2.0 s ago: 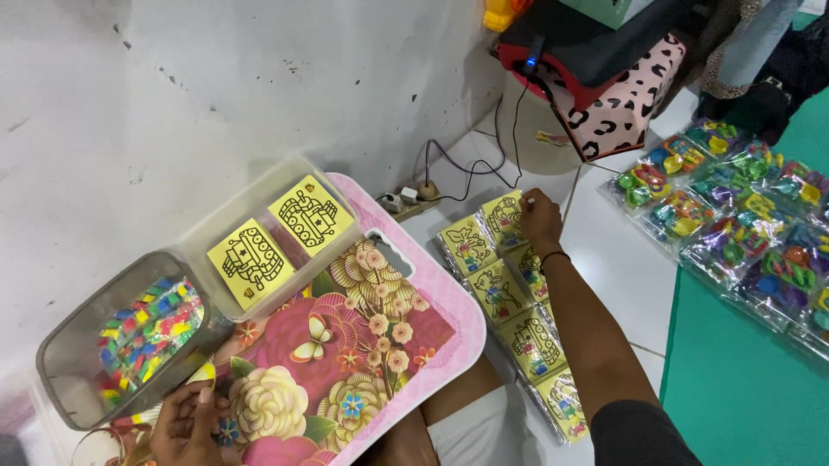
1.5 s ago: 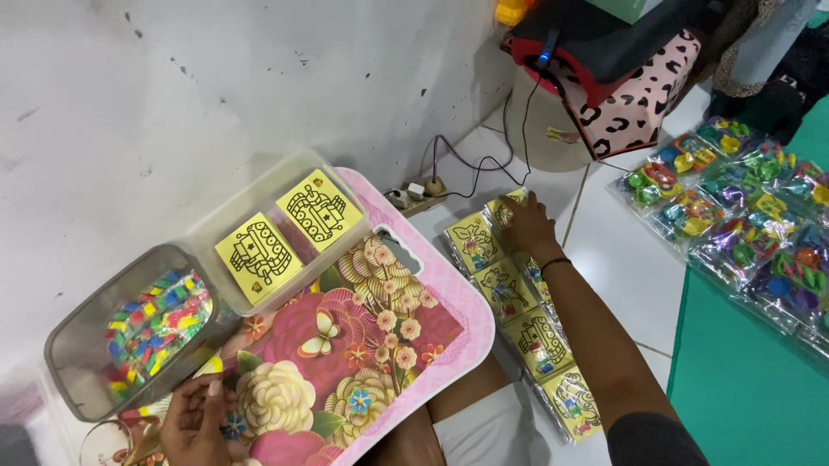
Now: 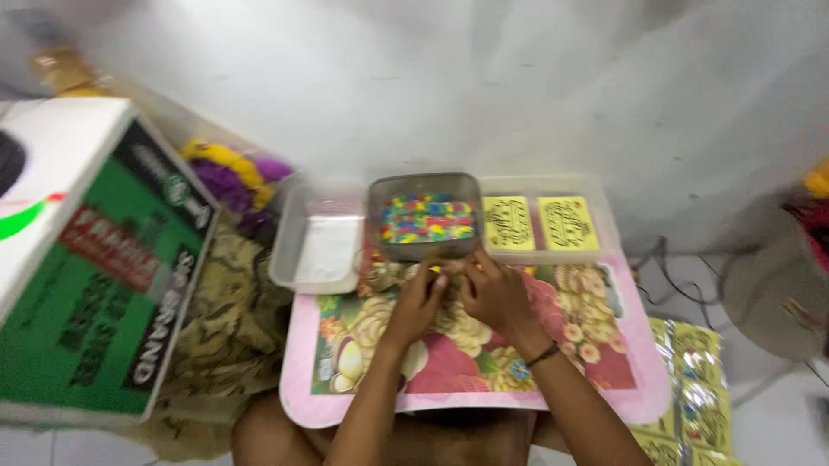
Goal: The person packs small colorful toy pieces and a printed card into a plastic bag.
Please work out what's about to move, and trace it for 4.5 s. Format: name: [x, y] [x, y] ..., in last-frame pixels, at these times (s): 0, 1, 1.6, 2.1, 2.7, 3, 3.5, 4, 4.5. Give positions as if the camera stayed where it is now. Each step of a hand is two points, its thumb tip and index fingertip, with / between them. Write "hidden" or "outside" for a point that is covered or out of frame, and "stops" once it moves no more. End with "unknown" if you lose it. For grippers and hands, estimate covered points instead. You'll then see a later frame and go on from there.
clear plastic bag: [329, 246] [348, 239] [340, 200] [474, 260] [481, 263] [479, 270] [483, 259] [485, 262] [469, 270]
left hand: [444, 276]/[443, 262] [350, 257]/[342, 250] [326, 210]/[340, 198] [422, 254]/[445, 250] [451, 283]/[453, 255] [463, 282]/[469, 273] [457, 267]/[458, 271] [455, 271]/[457, 269] [430, 255]/[456, 273]
right hand: [464, 280]/[465, 266] [465, 270]/[469, 266] [472, 267]/[479, 264] [535, 251]/[507, 262] [519, 256]/[510, 259] [523, 252]/[516, 256] [518, 253]/[518, 256] [523, 253]/[523, 271] [514, 250]/[491, 245]

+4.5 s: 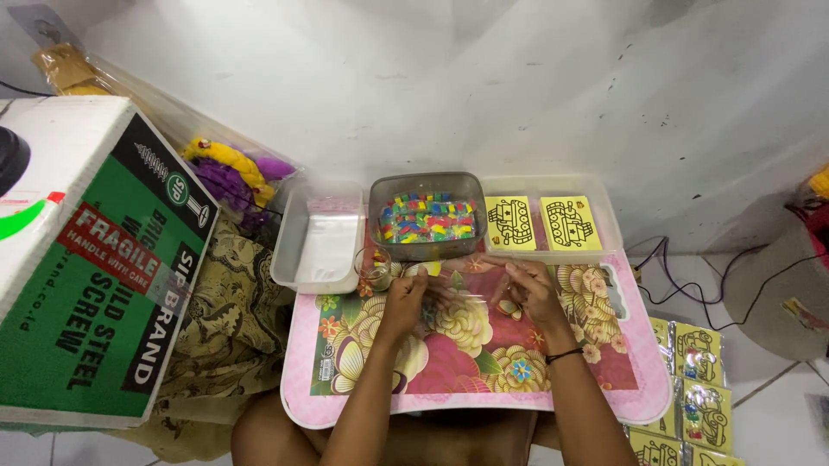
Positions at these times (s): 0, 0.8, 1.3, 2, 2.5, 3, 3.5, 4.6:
clear plastic bag: [464, 285] [484, 276] [484, 280] [483, 271] [478, 277] [481, 278] [483, 278] [464, 277]
yellow tank picture card: [509, 223] [509, 223] [509, 223] [516, 212] [554, 234] [537, 250] [521, 253] [449, 278]
left hand: [422, 268]/[447, 286] [448, 282]/[450, 295] [446, 279]/[455, 286] [446, 278]/[453, 287] [444, 278]/[452, 288] [452, 286]/[455, 289] [450, 284]/[454, 288] [445, 285]/[439, 268]
right hand: [509, 265]/[485, 259] [546, 258]/[529, 267] [523, 235]/[543, 237] [535, 216]/[544, 215] [569, 247]/[596, 209] [554, 260]/[574, 220] [549, 261]/[566, 244] [484, 292]/[489, 287]

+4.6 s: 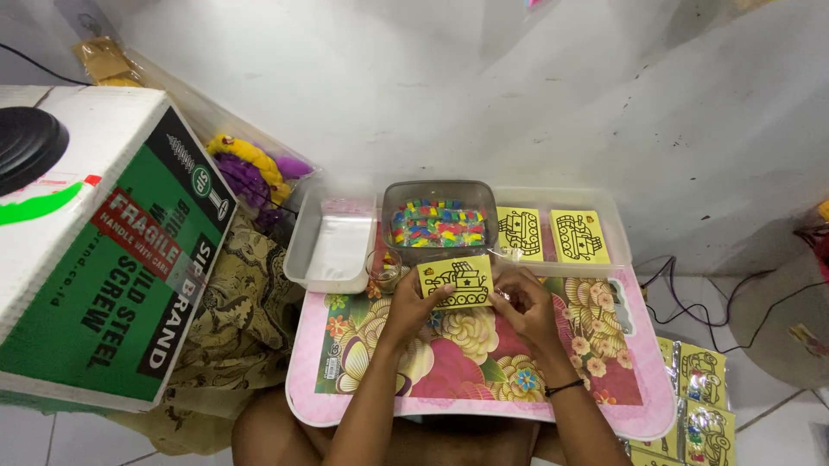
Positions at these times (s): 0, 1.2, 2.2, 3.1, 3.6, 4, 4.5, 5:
clear plastic bag: [471, 281] [467, 277] [480, 283] [476, 302] [476, 296] [475, 297] [473, 317] [479, 308]
yellow tank picture card: [456, 282] [454, 278] [458, 287] [465, 301] [460, 295] [460, 297] [460, 313] [467, 304]
strip of colorful pieces: hidden hidden hidden [447, 231] [451, 230] [462, 226] [470, 266] [472, 276]
left hand: [452, 287]/[447, 271] [452, 289]/[446, 273] [441, 276]/[450, 277] [451, 283]/[458, 289] [446, 279]/[454, 281] [446, 280]/[454, 282] [445, 293]/[461, 283] [455, 288]/[463, 287]
right hand: [491, 296]/[496, 292] [498, 294]/[491, 274] [572, 252]/[554, 261] [467, 250]/[444, 220] [468, 239]/[454, 219] [478, 232]/[470, 214] [495, 268]/[491, 252] [496, 281]/[493, 268]

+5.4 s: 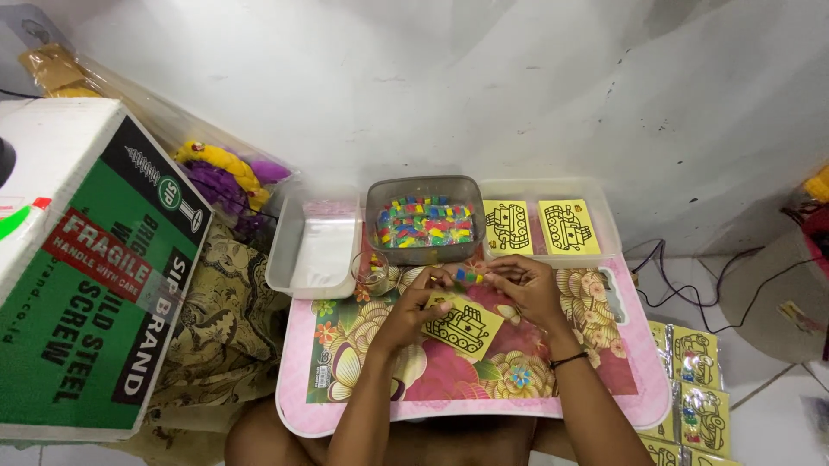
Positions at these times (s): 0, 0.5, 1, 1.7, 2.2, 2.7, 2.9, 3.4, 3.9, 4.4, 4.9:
clear plastic bag: [471, 329] [474, 330] [460, 295] [456, 278] [461, 289] [469, 295] [470, 294] [471, 306] [471, 309] [473, 307] [478, 302]
yellow tank picture card: [461, 325] [463, 326] [440, 297] [439, 281] [445, 291] [452, 298] [453, 296] [453, 306] [457, 310] [457, 304] [463, 301]
strip of colorful pieces: [469, 277] [471, 278] [492, 281] [514, 269] [511, 268] [472, 283] [471, 278] [462, 287] [453, 294] [454, 290] [452, 282]
left hand: [450, 306]/[451, 307] [454, 309]/[458, 304] [417, 280]/[426, 276] [411, 272]/[425, 270] [422, 277]/[435, 278] [433, 283]/[443, 283] [433, 284]/[442, 286] [431, 288]/[440, 291] [447, 294]/[453, 296] stops
right hand: [490, 278]/[489, 266] [491, 279]/[490, 266] [507, 282]/[505, 266] [539, 267]/[538, 259] [538, 267]/[536, 258] [503, 283]/[504, 261] [494, 284]/[504, 262] [481, 292]/[491, 268] [473, 297]/[482, 298] [480, 292]/[475, 288] [479, 283]/[482, 287]

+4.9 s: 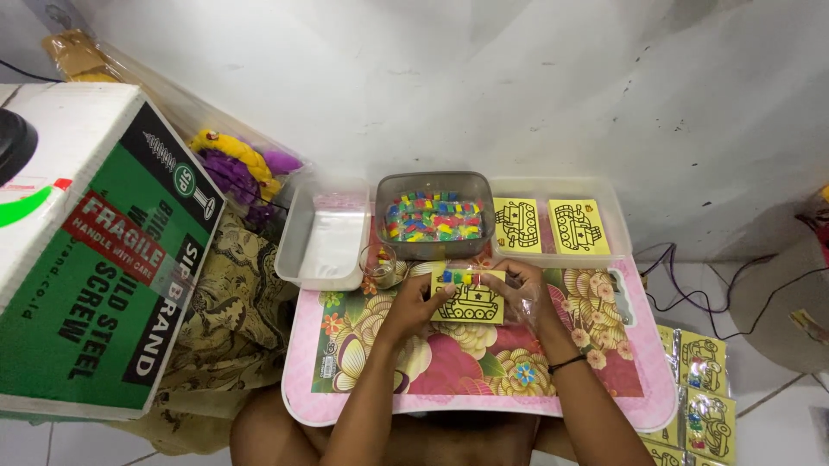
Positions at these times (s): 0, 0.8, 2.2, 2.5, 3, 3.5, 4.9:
clear plastic bag: [482, 298] [481, 300] [486, 295] [486, 295] [485, 294] [483, 290] [472, 271]
yellow tank picture card: [468, 296] [468, 298] [473, 292] [473, 292] [472, 291] [469, 289] [455, 272]
strip of colorful pieces: [457, 277] [453, 280] [457, 272] [457, 272] [456, 273] [452, 268] [436, 257]
left hand: [453, 288]/[458, 288] [455, 291]/[457, 289] [453, 283]/[460, 286] [452, 282]/[460, 285] [452, 283]/[459, 288] [448, 278]/[457, 283] [432, 265]/[443, 268]
right hand: [484, 278]/[487, 283] [478, 284]/[481, 287] [482, 279]/[482, 276] [484, 278]/[482, 276] [481, 280]/[482, 280] [496, 271]/[493, 275] [551, 251]/[510, 259]

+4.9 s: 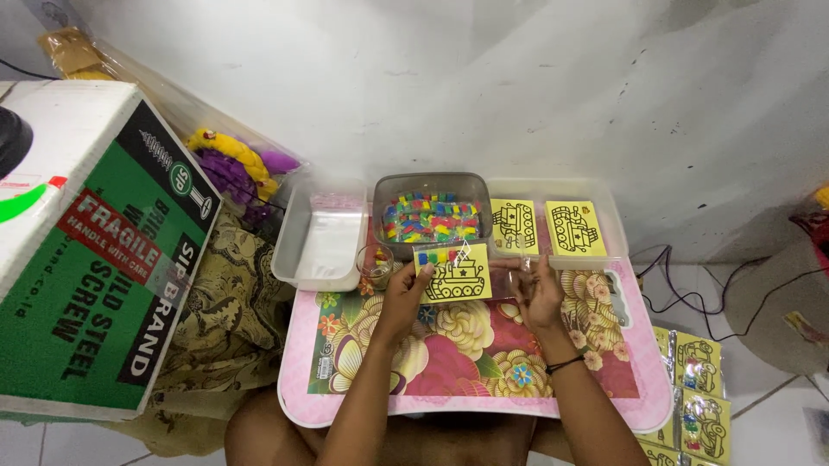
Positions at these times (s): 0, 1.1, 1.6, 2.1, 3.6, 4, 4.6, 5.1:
clear plastic bag: [470, 272] [461, 300] [471, 289] [465, 295] [480, 287] stops
yellow tank picture card: [453, 273] [455, 302] [461, 292] [460, 295] [459, 286] stops
left hand: [430, 266]/[441, 269] [437, 282]/[442, 276] [444, 285]/[444, 278] [440, 287]/[444, 275] [439, 276]/[450, 278] stops
right hand: [548, 252]/[508, 259] [397, 271]/[390, 248] [397, 281]/[370, 269] [394, 274]/[384, 270] [540, 272]/[549, 280] [537, 277]/[549, 284] [550, 269]/[560, 281] [547, 269]/[553, 278]

